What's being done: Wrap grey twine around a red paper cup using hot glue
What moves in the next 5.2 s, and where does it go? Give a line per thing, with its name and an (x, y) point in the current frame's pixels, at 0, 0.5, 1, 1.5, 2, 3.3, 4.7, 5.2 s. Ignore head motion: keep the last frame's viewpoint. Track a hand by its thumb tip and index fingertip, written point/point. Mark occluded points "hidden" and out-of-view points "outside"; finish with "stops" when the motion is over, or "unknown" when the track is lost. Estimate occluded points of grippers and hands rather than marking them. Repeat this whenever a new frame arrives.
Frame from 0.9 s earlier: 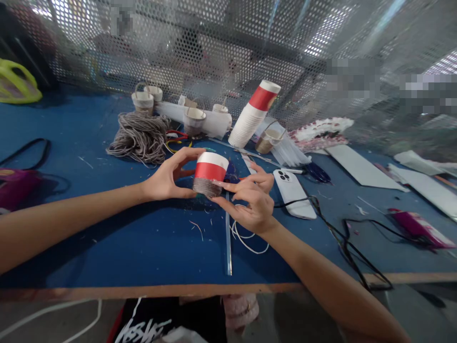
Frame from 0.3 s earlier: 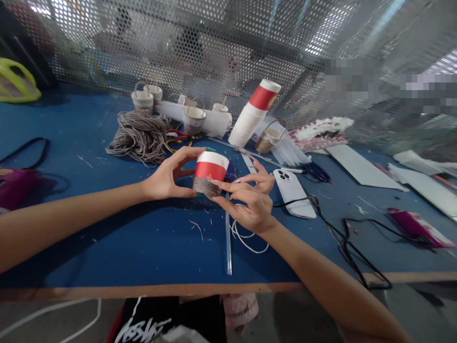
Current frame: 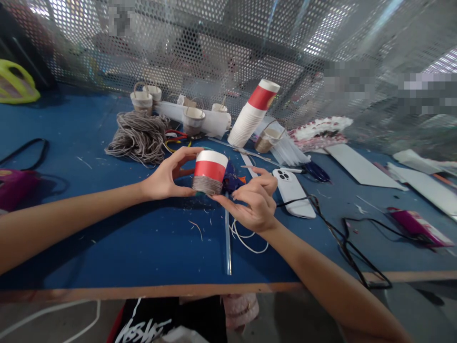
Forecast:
red paper cup wrapped with twine: (209, 173) (200, 158) stops
grey twine bundle: (139, 137) (139, 137) (139, 137) (139, 137) (139, 137) (143, 138) (143, 129) (132, 130)
left hand: (197, 194)/(203, 153) (190, 176)/(191, 139) (201, 165)/(194, 169) (203, 150)/(191, 162) (170, 141)/(171, 143) (142, 84)/(144, 100) (159, 136)/(162, 142) (142, 132)/(148, 137)
right hand: (213, 194)/(230, 198) (244, 159)/(243, 165) (230, 174)/(228, 178) (241, 165)/(239, 177) (225, 163)/(228, 173) (146, 102)/(145, 100) (259, 30)/(247, 55) outside/(307, 50)

